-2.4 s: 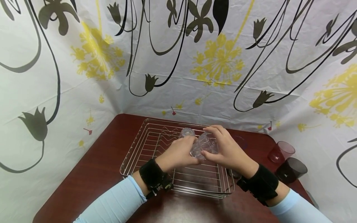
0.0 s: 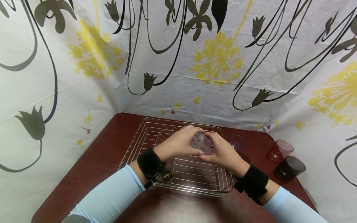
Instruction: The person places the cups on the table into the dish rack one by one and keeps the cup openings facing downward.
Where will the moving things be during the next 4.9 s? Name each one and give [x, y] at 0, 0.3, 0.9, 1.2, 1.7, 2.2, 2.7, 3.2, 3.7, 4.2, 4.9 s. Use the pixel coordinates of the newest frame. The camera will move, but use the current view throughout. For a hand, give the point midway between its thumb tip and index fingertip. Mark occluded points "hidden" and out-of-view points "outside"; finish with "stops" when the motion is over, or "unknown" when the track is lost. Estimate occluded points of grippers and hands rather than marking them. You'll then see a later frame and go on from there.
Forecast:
left hand: [206, 144] [207, 144] [210, 148] [211, 146] [212, 143] [214, 142] [215, 141] [215, 140] [216, 140] [216, 138] [214, 135]
right hand: [204, 146] [204, 147] [206, 150] [219, 141] [232, 138] [238, 138] [241, 139] [241, 141] [244, 142] [244, 143] [241, 139]

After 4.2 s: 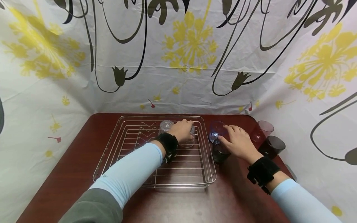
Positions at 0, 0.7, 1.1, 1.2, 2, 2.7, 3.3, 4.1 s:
left hand: [196, 130] [191, 128] [172, 130] [166, 133] [148, 142] [147, 145] [148, 147] [148, 149]
right hand: [224, 132] [221, 128] [221, 127] [220, 126] [216, 126] [215, 126] stops

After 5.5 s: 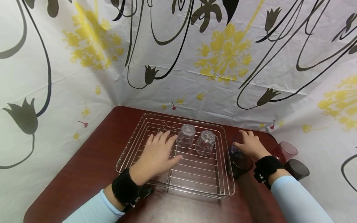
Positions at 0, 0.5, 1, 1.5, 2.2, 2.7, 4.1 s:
blue plastic cup: [237, 145] [241, 142] [240, 138] [241, 135] [233, 136] [224, 139] [209, 144]
left hand: [181, 147] [183, 145] [185, 144] [188, 143] [195, 143] [198, 143] [204, 147]
right hand: [240, 137] [243, 135] [241, 132] [243, 128] [233, 128] [224, 132] [208, 139]

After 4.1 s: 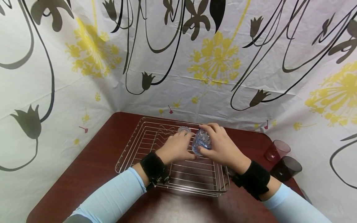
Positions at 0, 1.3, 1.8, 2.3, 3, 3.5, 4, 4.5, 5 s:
blue plastic cup: [202, 142] [198, 143] [196, 142] [195, 141] [196, 144] [193, 146] [189, 151] [185, 150] [185, 152]
left hand: [199, 146] [195, 146] [193, 142] [195, 140] [200, 141] [199, 144] [195, 147] [191, 147] [190, 147]
right hand: [201, 137] [203, 139] [203, 142] [202, 143] [201, 147] [208, 142] [222, 135] [230, 135] [234, 134]

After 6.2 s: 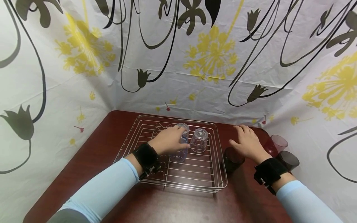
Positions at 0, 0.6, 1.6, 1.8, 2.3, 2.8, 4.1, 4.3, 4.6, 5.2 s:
smoky gray plastic cup: [233, 160] [233, 160] [233, 160] [233, 160] [227, 159] [227, 158] [231, 145] [228, 144] [223, 145] [213, 150]
left hand: [190, 138] [178, 132] [172, 138] [173, 139] unknown
right hand: [235, 133] [232, 138] [228, 151] [228, 151] [228, 154] [228, 155] [233, 137] [230, 137] [226, 137] [215, 140]

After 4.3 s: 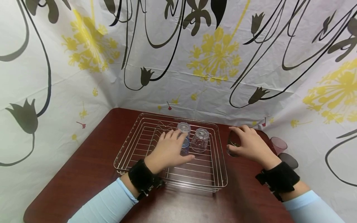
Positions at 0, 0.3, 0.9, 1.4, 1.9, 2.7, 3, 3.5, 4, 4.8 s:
smoky gray plastic cup: [235, 142] [230, 142] [221, 144] [211, 147] [202, 151] [201, 151] [201, 151] [201, 152] stops
left hand: [193, 145] [195, 147] [200, 149] [199, 152] [198, 154] [199, 155] [199, 154] [199, 152] [201, 152] [207, 153]
right hand: [232, 138] [227, 137] [217, 140] [207, 144] [200, 147] [202, 148] [203, 150] [205, 153] [204, 155] [206, 159]

